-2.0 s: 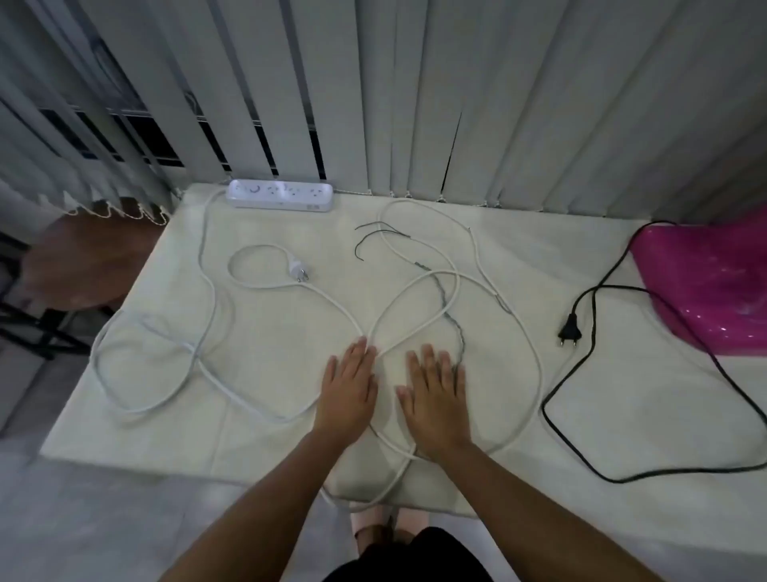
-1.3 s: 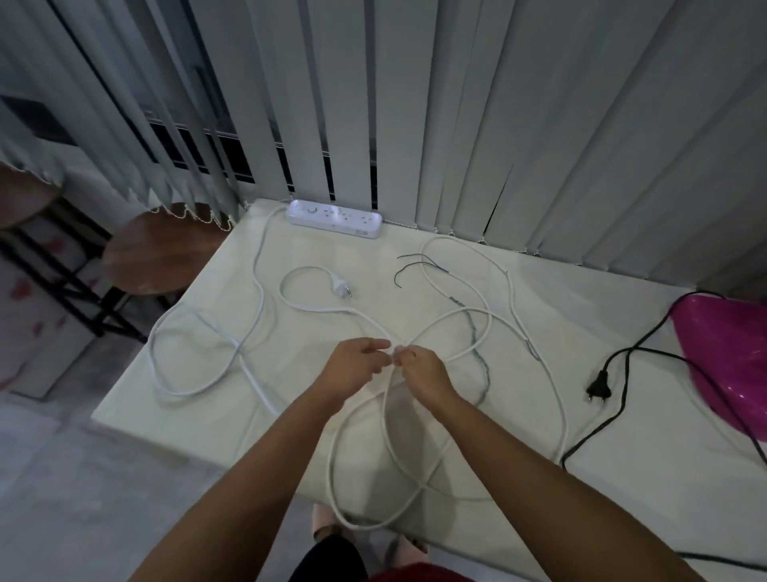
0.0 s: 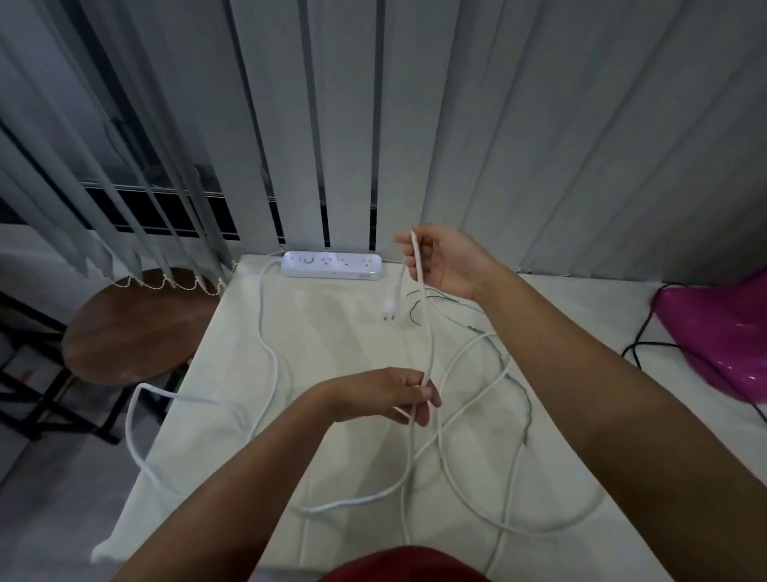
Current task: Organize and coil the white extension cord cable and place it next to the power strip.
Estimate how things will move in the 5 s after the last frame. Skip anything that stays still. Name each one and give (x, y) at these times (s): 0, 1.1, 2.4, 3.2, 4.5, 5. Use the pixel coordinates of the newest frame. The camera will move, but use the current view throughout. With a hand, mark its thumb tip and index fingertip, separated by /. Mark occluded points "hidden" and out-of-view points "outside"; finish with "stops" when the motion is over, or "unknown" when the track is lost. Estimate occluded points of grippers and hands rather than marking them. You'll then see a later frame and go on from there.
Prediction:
white extension cord with power strip: (425, 348) (395, 206) (443, 293) (411, 344) (428, 281) (438, 284)
left hand: (434, 390)/(439, 405) (362, 249)/(363, 260) (433, 315)/(439, 328) (325, 376)/(330, 381) (327, 349)/(333, 358) (354, 257)/(338, 255)
right hand: (410, 230)/(396, 245) (448, 265)/(444, 287) (458, 264)/(443, 269) (486, 236)/(502, 261) unknown

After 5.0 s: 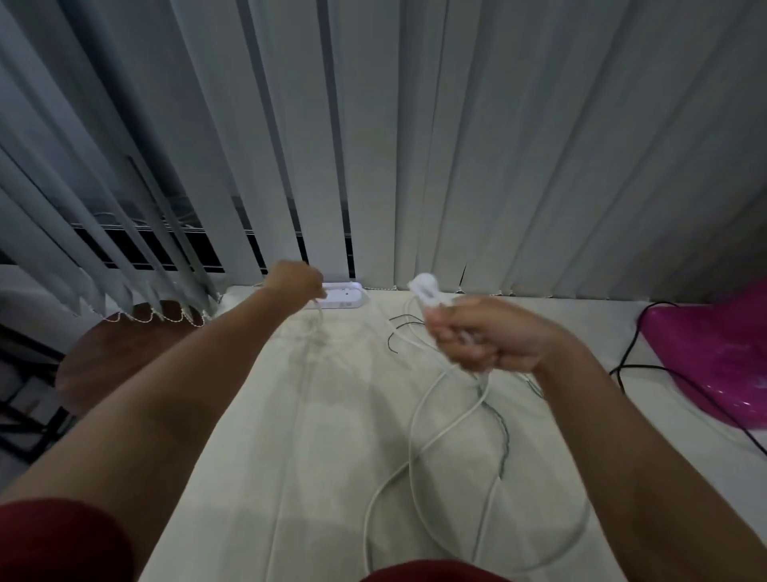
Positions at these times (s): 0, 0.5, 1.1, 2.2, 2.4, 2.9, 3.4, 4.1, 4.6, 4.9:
white extension cord with power strip: (401, 314) (316, 339) (294, 304) (314, 299) (327, 290) (316, 308) (283, 344) (340, 299) (313, 323) (308, 329)
left hand: (323, 289)/(308, 287) (313, 308)/(300, 303) (239, 292)/(256, 288) (265, 324)/(294, 308) (269, 355)/(291, 362) (289, 281)/(282, 286) (288, 312)/(288, 316) (259, 355)/(280, 353) (295, 292)/(287, 291) (293, 314)/(281, 315)
right hand: (425, 312)/(447, 333) (331, 309)/(319, 316) (350, 270)/(351, 282) (339, 244)/(333, 259) (355, 227)/(354, 241) (317, 323)/(328, 343) (296, 336)/(285, 345) (370, 247)/(358, 252) (287, 356)/(291, 373) (301, 333)/(293, 342)

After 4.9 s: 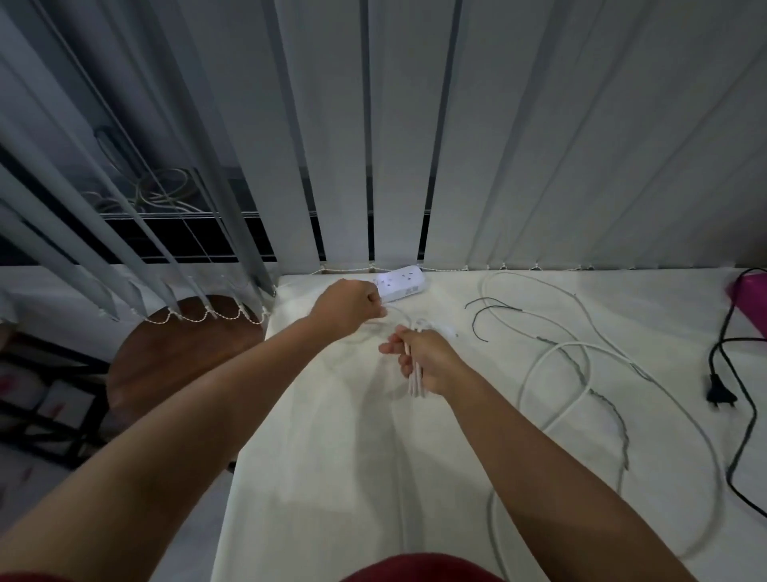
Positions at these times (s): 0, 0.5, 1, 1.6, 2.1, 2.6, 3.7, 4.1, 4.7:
white extension cord with power strip: (405, 326) (389, 315) (419, 277) (432, 290) (412, 328) (373, 334) (390, 381) (365, 361) (380, 331)
left hand: (383, 310)/(370, 312) (351, 336)/(347, 319) (354, 316)/(345, 321) (359, 300)/(346, 306) (357, 294)/(341, 292) (356, 299)/(343, 297) (365, 301)/(349, 287) (328, 280)/(334, 289) (343, 292)/(351, 295)
right hand: (397, 331)/(394, 343) (419, 297)/(410, 295) (463, 241)/(464, 241) (474, 236)/(482, 261) (392, 360)/(402, 384) (393, 307)/(390, 321) (395, 438)/(402, 434) (412, 402)/(411, 401) (403, 350)/(413, 353)

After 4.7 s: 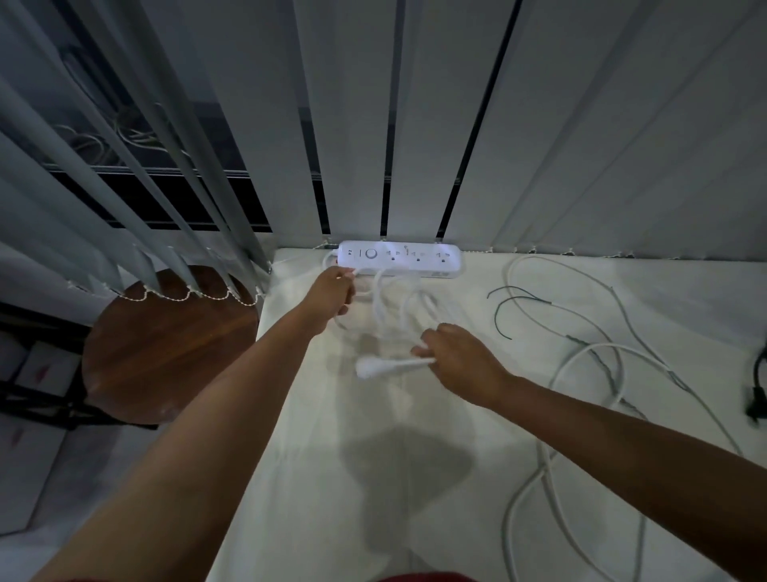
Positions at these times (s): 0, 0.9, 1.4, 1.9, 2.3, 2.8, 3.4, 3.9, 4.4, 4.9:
white extension cord with power strip: (393, 324) (407, 348) (384, 319) (375, 309) (369, 305) (371, 303) (374, 302) (369, 300) stops
left hand: (351, 274)/(359, 278) (360, 299)/(361, 308) (360, 285)/(364, 286) (376, 290)/(378, 282) (365, 279)/(355, 271) (358, 275)/(350, 293) (341, 276)/(332, 270) (344, 273)/(336, 275) (340, 305)/(342, 309) (344, 322)/(327, 304)
right hand: (419, 350)/(431, 354) (421, 324)/(444, 338) (379, 297)/(399, 301) (357, 282)/(375, 296) (387, 304)/(402, 276) (397, 279)/(391, 271) (396, 281)/(393, 271) (391, 280)/(392, 273) (371, 317)/(375, 288) (362, 320)/(357, 291)

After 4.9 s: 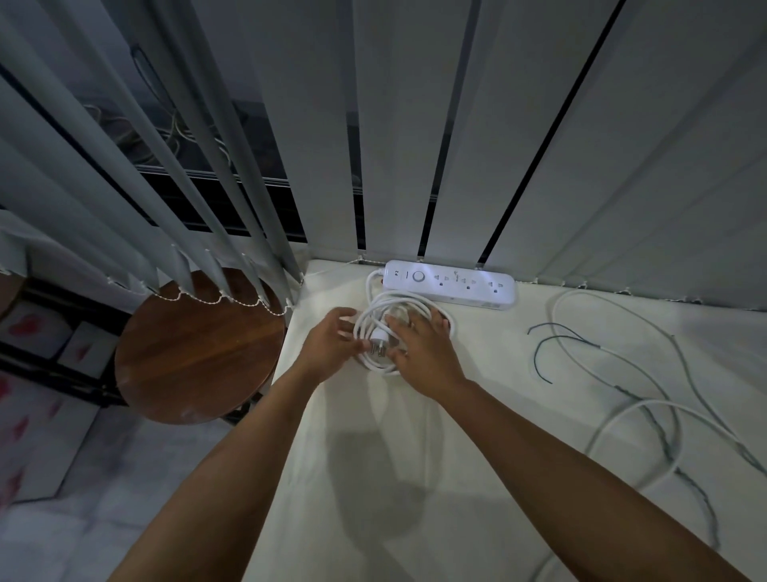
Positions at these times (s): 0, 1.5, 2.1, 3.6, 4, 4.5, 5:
left hand: (371, 345)/(355, 323) (360, 353)/(350, 335) (357, 357)/(348, 340) (357, 328)/(353, 333) (354, 331)/(353, 331) (370, 337)/(363, 306) (370, 337)/(361, 305)
right hand: (390, 345)/(388, 312) (371, 339)/(381, 323) (371, 340)/(379, 322) (394, 347)/(390, 318) (412, 346)/(424, 311) (411, 342)/(440, 310) (399, 348)/(416, 287)

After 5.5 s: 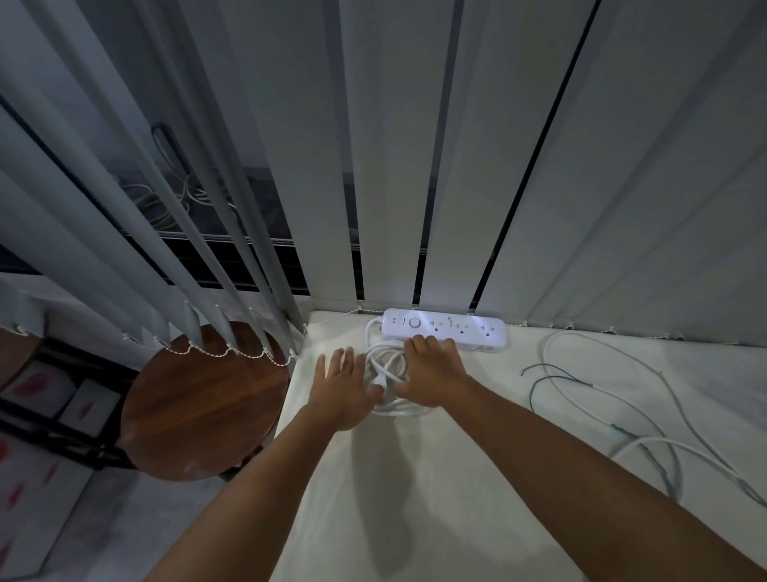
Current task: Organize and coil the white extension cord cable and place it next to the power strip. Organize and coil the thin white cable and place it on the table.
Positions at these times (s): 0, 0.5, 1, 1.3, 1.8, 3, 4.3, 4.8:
thin white cable with stripped ends: (659, 454) (659, 454) (659, 454) (659, 454) (659, 454) (616, 488) (759, 510) (744, 543)
left hand: (375, 380)/(360, 349) (372, 383)/(361, 350) (350, 375)/(354, 349) (366, 377)/(370, 350) (514, 481)/(519, 452) (629, 406)/(624, 404) outside outside
right hand: (389, 380)/(409, 342) (405, 387)/(423, 347) (416, 394)/(433, 359) (438, 413)/(455, 375) (585, 523)/(584, 492) (666, 422)/(652, 437) outside outside

